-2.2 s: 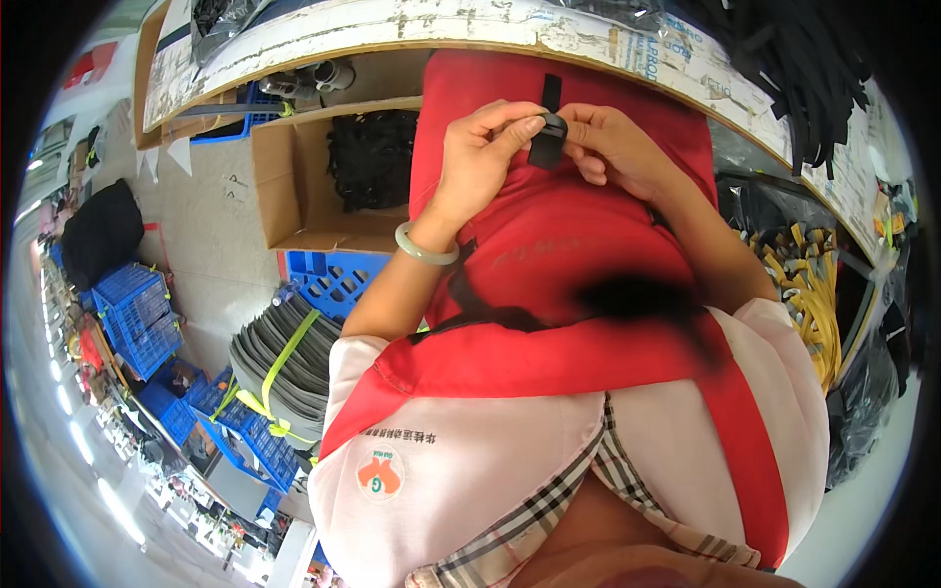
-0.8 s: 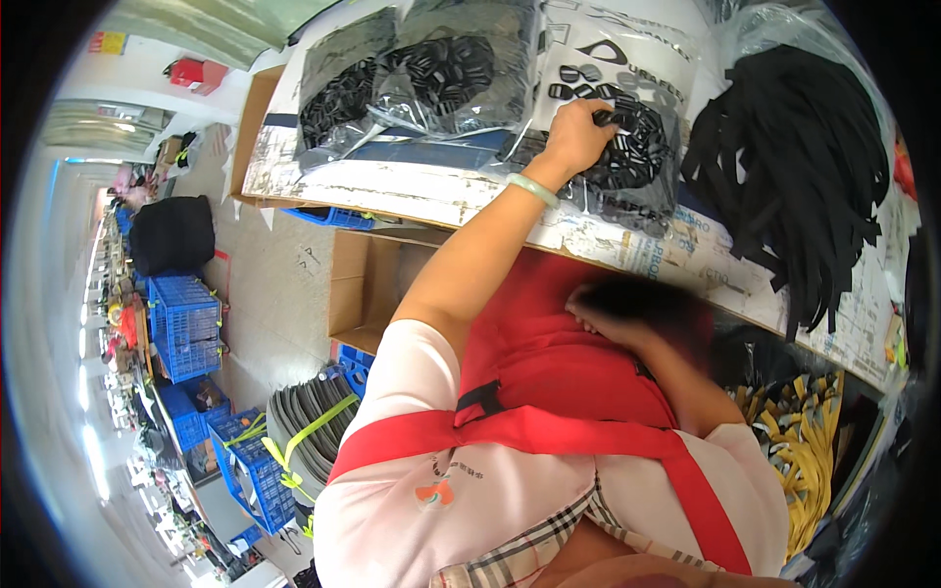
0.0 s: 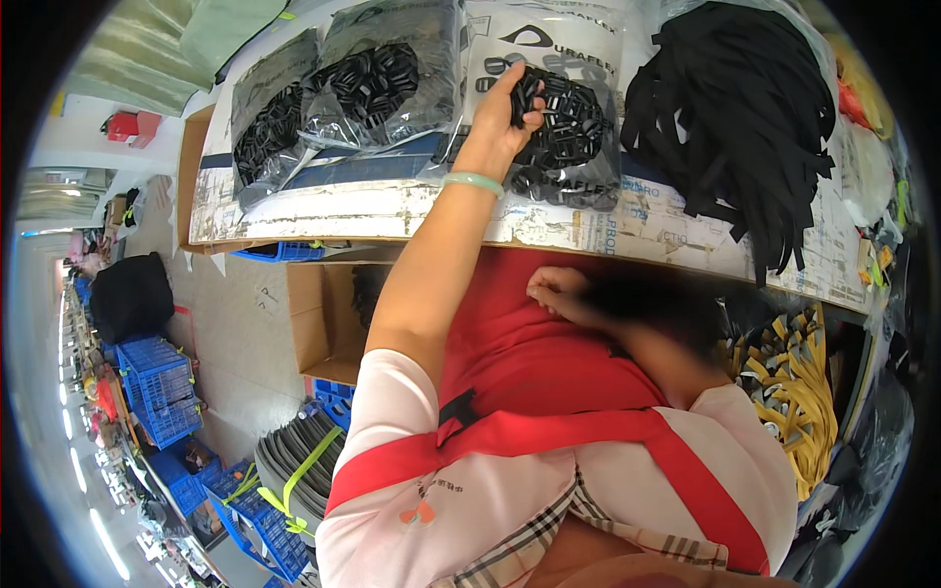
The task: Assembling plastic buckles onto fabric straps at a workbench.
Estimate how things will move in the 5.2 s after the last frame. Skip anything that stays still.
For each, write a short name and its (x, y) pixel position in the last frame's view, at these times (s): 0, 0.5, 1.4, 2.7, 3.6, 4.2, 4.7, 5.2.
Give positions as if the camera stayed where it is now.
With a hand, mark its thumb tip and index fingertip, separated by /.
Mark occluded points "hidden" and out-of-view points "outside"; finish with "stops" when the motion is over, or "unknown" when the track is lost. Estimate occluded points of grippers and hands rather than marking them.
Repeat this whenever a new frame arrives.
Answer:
handful of black plastic buckles: (523, 100) (548, 257) (518, 321) (513, 328) (511, 313) (511, 315) (523, 326) (537, 328)
left hand: (517, 63)/(529, 78) (542, 210)/(571, 233) (517, 278)/(546, 294) (520, 281)/(529, 287) (512, 281)/(523, 286) (515, 284)/(536, 288) (529, 294)/(545, 292) (557, 306)/(561, 296)
right hand: (531, 291)/(532, 296) (572, 230)/(569, 218) (556, 262)/(546, 261) (515, 358)/(516, 354) (558, 282)/(554, 286) (556, 298)/(551, 300) (562, 291)/(553, 297) (574, 280)/(570, 280)

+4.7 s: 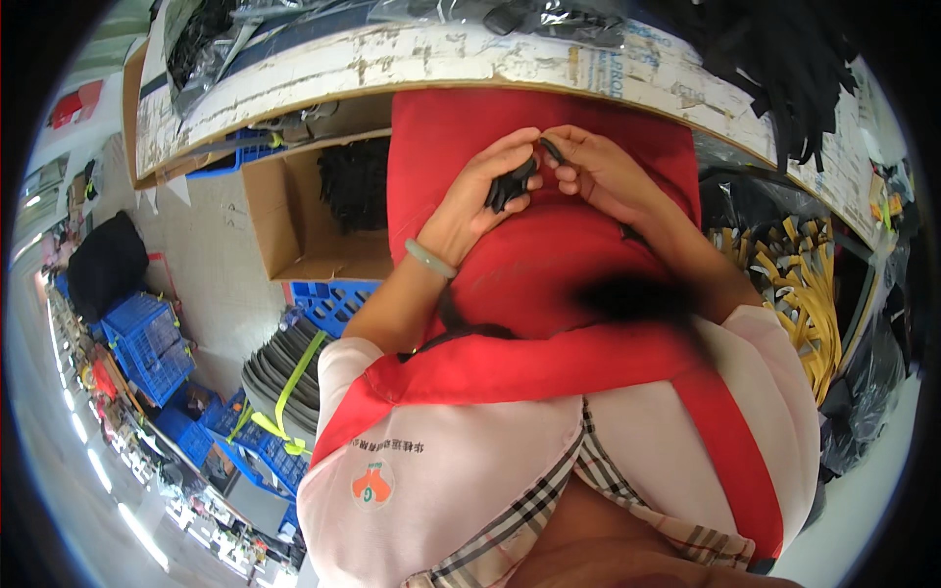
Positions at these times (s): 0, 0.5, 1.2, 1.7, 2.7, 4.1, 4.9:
handful of black plastic buckles: (510, 184) (528, 185) (500, 149) (494, 120) (507, 172) (293, 266) (478, 205)
black plastic buckle: (551, 150) (563, 155) (529, 96) (534, 89) (536, 110) hidden hidden
black fabric strap: hidden hidden (606, 125) (593, 153) (551, 133) (410, 191) hidden
left hand: (515, 144)/(535, 143) (550, 159)/(555, 148) (521, 108)/(520, 100) (529, 111)/(525, 101) (529, 125)/(530, 111) (298, 227)/(296, 211) (459, 152)/(501, 162)
right hand: (556, 141)/(544, 149) (570, 130)/(564, 132) (596, 97)/(591, 85) (565, 97)/(556, 112) (561, 130)/(562, 111) (505, 119)/(501, 129) (507, 150)/(509, 159)

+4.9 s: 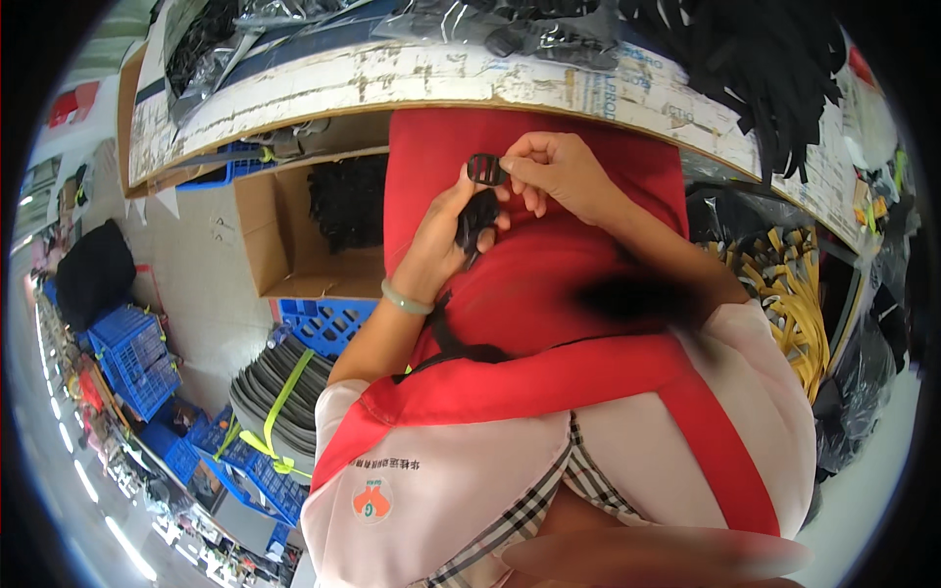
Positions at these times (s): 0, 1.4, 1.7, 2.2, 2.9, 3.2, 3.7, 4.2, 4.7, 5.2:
handful of black plastic buckles: (476, 220) (483, 181) (495, 187) (503, 211) (491, 197) (500, 212) (492, 181) (484, 198) (476, 211) (441, 250)
black plastic buckle: (487, 169) (491, 139) (509, 145) (536, 159) (511, 153) (520, 160) (519, 146) (514, 144) (507, 154) (492, 206)
black fabric strap: hidden hidden outside (538, 164) (561, 181) (551, 198) (548, 192) (525, 168) (508, 165) (497, 176)
left hand: (459, 167)/(500, 178) (487, 139)/(500, 147) (508, 146)/(520, 161) (528, 163)/(541, 168) (497, 156)/(518, 165) (519, 172)/(526, 170) (517, 166)/(522, 149) (496, 149)/(515, 167) (494, 157)/(495, 149) (470, 213)/(476, 205)
right hand: (508, 166)/(509, 175) (626, 13)/(638, 25) outside/(640, 12) (549, 124)/(538, 127) (546, 142)/(544, 161) (545, 173)/(545, 191) (545, 145)/(538, 161) (534, 151)/(532, 150) (528, 180)/(537, 191) (514, 174)/(513, 187)

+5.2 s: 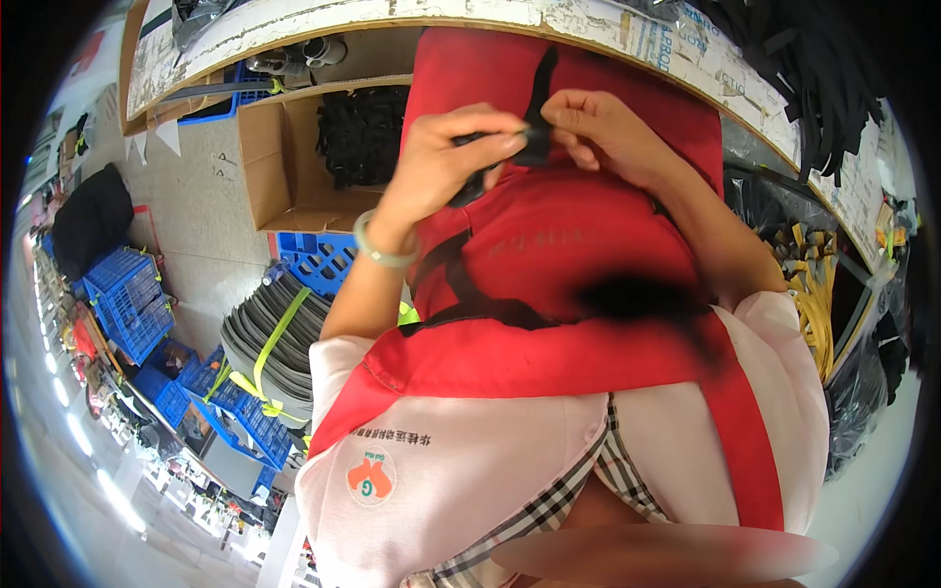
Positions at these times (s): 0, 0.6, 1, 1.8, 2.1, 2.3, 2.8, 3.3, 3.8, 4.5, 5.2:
handful of black plastic buckles: (469, 179) (391, 153) (439, 140) (561, 120) (552, 169) (522, 139) (516, 118) (518, 109) (503, 91) (466, 94) (511, 125)
black plastic buckle: hidden hidden (579, 116) (621, 86) (612, 148) (580, 90) (543, 43) (542, 35) (544, 39) (544, 50) (549, 58)
black fabric strap: hidden hidden hidden (596, 56) (605, 69) (606, 77) (588, 117) (595, 120) (567, 111) (572, 129) (564, 86)
left hand: (507, 142)/(514, 135) (392, 133)/(395, 122) (567, 119)/(573, 102) (605, 85)/(616, 96) (602, 145)/(603, 148) (567, 99)/(575, 103) (537, 67)/(543, 52) (541, 64)/(538, 46) (533, 65)/(529, 48) (515, 43)/(516, 25) (545, 69)/(543, 57)
right hand: (556, 110)/(552, 125) (601, 64)/(593, 47) (590, 126)/(586, 115) (618, 152)/(624, 140) (618, 64)/(602, 66) (616, 35)/(598, 40) (587, 73)/(568, 83) (603, 63)/(584, 74) (591, 50)/(568, 56) (576, 52)/(553, 52) (572, 60)/(573, 40)

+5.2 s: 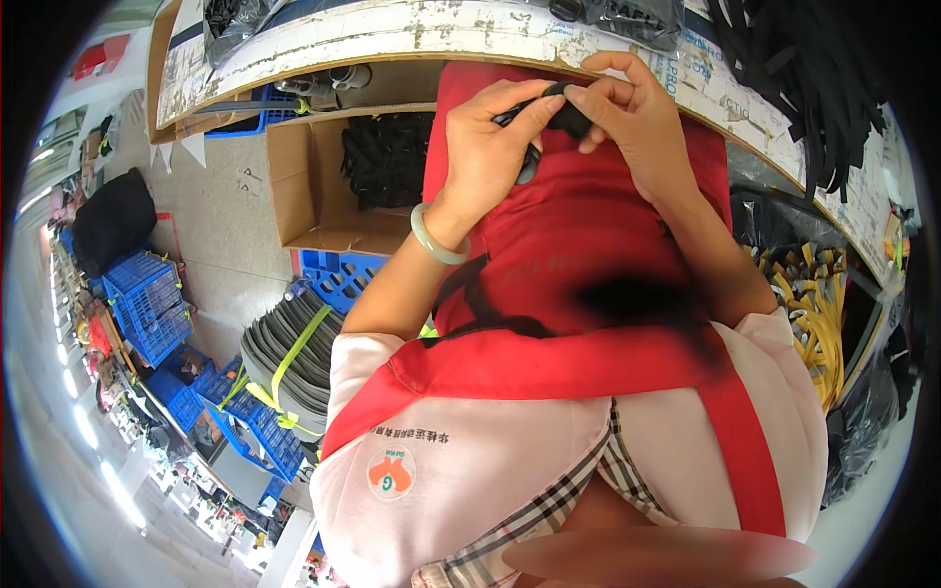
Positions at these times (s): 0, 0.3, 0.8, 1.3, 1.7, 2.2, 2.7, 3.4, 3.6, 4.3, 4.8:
handful of black plastic buckles: (525, 159) (505, 165) (506, 170) (491, 193) (490, 192) (496, 195) (387, 243) (490, 169) (510, 200) (543, 171) (556, 167)
black plastic buckle: (559, 94) (537, 100) (532, 102) (528, 144) (516, 138) (514, 136) (419, 200) hidden hidden hidden hidden
black fabric strap: (573, 121) (543, 123) (538, 121) (531, 148) (523, 144) (523, 133) (464, 164) hidden hidden hidden hidden
black plastic buckle: hidden hidden hidden hidden hidden hidden hidden (525, 131) (552, 155) (589, 130) (610, 130)
black fabric strap: hidden hidden hidden hidden hidden hidden hidden hidden hidden (688, 26) (617, 153)
left hand: (556, 105)/(554, 93) (526, 108)/(524, 94) (521, 114)/(519, 99) (522, 146)/(524, 132) (510, 144)/(509, 132) (515, 145)/(514, 133) (407, 197)/(410, 186) (490, 123)/(519, 121) (530, 149)/(545, 168) (585, 126)/(597, 148) (600, 135)/(605, 134)
right hand: (580, 97)/(581, 76) (564, 118)/(566, 101) (551, 119)/(563, 110) (549, 121)/(545, 143) (533, 144)/(542, 164) (530, 141)/(534, 154) (519, 112)/(519, 127) (540, 135)/(540, 147) (564, 148)/(568, 158) (703, 80)/(710, 77) (626, 127)/(626, 132)

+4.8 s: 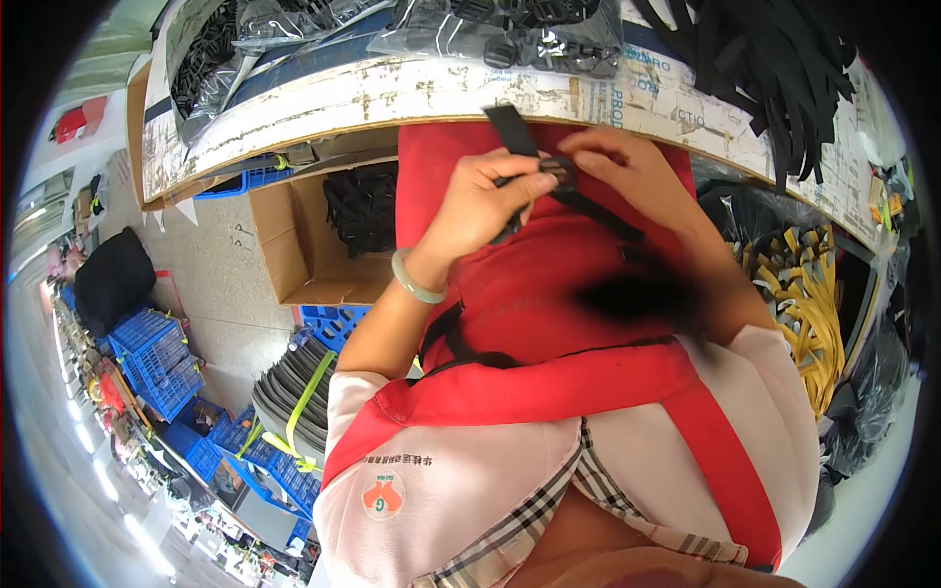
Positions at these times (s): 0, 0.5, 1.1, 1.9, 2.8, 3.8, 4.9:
handful of black plastic buckles: (509, 220) (486, 223) hidden hidden (483, 227) (425, 238) (510, 218)
black plastic buckle: (557, 173) (520, 153) (518, 153) (513, 163) (506, 156) hidden hidden
black fabric strap: (570, 191) (545, 199) (537, 198) (525, 182) (514, 175) hidden hidden
left hand: (548, 182)/(554, 178) (511, 167)/(516, 162) (511, 175)/(507, 162) (507, 187)/(504, 173) (500, 169)/(500, 159) (413, 194)/(422, 182) (537, 209)/(537, 211)
right hand: (575, 165)/(578, 168) (537, 170)/(537, 180) (536, 150)/(528, 152) (520, 152)/(512, 140) (515, 167)/(518, 145) (451, 261)/(426, 241) (571, 184)/(577, 182)

